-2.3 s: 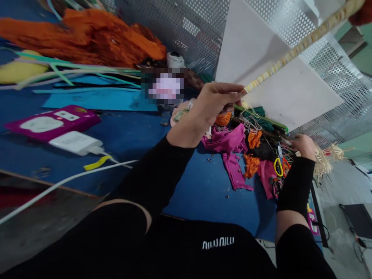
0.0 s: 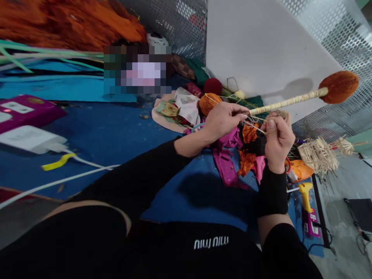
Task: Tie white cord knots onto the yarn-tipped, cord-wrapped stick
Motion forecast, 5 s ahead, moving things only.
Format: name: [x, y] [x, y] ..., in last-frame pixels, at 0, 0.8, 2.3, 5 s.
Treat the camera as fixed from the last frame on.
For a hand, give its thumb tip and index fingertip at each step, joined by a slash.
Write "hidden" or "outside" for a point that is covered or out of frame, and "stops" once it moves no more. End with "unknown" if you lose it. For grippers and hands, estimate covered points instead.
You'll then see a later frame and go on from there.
cord-wrapped stick with orange yarn tip: [282, 105] [287, 129] [271, 97] [278, 121]
white cord: [257, 128] hidden [272, 112] [264, 111]
left hand: [244, 116]/[249, 114] [247, 124]/[253, 121] [219, 96]/[223, 90] [245, 116]/[249, 116]

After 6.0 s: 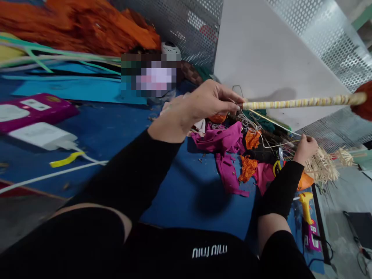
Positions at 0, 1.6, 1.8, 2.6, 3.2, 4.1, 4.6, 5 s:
cord-wrapped stick with orange yarn tip: hidden [288, 112] [287, 116] [286, 130] [279, 131] [256, 128] [253, 115] [263, 81]
white cord: [274, 123] [257, 126] [259, 127] [262, 121] [266, 119] hidden hidden [260, 125]
right hand: [307, 130]/[306, 135] [271, 124]/[260, 136] [269, 125]/[259, 139] [270, 118]/[260, 125] [277, 117]/[269, 125] unknown

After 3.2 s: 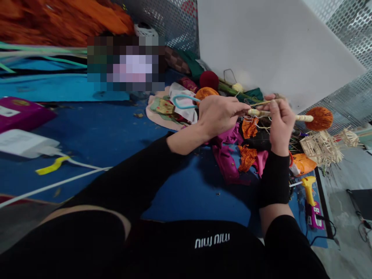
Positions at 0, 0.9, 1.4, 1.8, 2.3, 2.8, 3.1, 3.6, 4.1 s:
cord-wrapped stick with orange yarn tip: [277, 115] [251, 114] [246, 99] [253, 55] [285, 72] [287, 77] [288, 97] [283, 108] [283, 118]
white cord: [260, 103] hidden hidden [257, 111] [244, 114] [253, 108] [245, 115] [248, 124] [253, 117]
left hand: [242, 110]/[249, 108] [208, 99]/[215, 98] [194, 82]/[205, 82] [195, 63]/[202, 55] [236, 92]/[241, 88] [241, 99]/[248, 96] [243, 107]/[250, 104] [241, 108]/[245, 107] [243, 113]/[246, 112]

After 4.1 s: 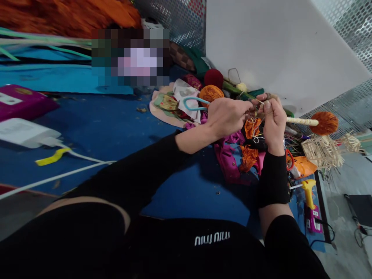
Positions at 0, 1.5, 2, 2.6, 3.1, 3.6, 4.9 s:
cord-wrapped stick with orange yarn tip: [287, 119] [273, 102] [293, 84] [284, 98] [282, 110] [286, 123] [272, 110]
white cord: [257, 118] [274, 112] [243, 120] [247, 112] [254, 124] [256, 112] hidden
left hand: [247, 113]/[250, 113] [226, 94]/[229, 94] [241, 98]/[250, 94] [243, 104]/[248, 101] [246, 109]/[248, 109] [245, 114]/[251, 111] [228, 98]/[234, 97]
right hand: [267, 100]/[256, 109] [311, 118]/[319, 126] [248, 104]/[247, 106] [262, 106]/[254, 125] [273, 104]/[261, 116] [272, 99]/[261, 107] unknown

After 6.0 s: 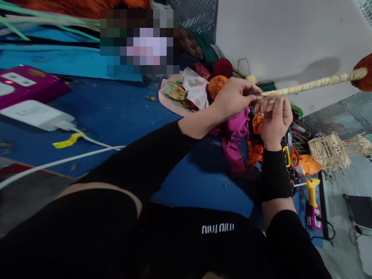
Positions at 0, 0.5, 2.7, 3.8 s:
cord-wrapped stick with orange yarn tip: [302, 87] [300, 97] [268, 92] [300, 77]
white cord: [266, 100] [264, 108] [279, 116] [265, 99]
left hand: [255, 98]/[262, 98] [255, 103]/[259, 102] [226, 78]/[232, 75] [258, 95]/[258, 93]
right hand: [281, 98]/[266, 112] [278, 98]/[268, 117] [319, 112]/[315, 117] [281, 100]/[261, 112]

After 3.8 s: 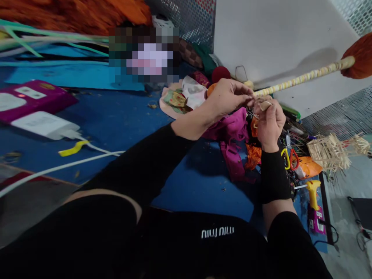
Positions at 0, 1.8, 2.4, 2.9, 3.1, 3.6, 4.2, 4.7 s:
cord-wrapped stick with orange yarn tip: [293, 82] hidden [268, 92] [263, 92] [283, 57] [257, 21] [222, 11] [249, 1]
white cord: [260, 104] [263, 115] [289, 101] [269, 101] [264, 101] [252, 108] [240, 113] [256, 114]
right hand: [275, 104]/[257, 116] [277, 95]/[264, 108] [323, 112]/[318, 118] unknown

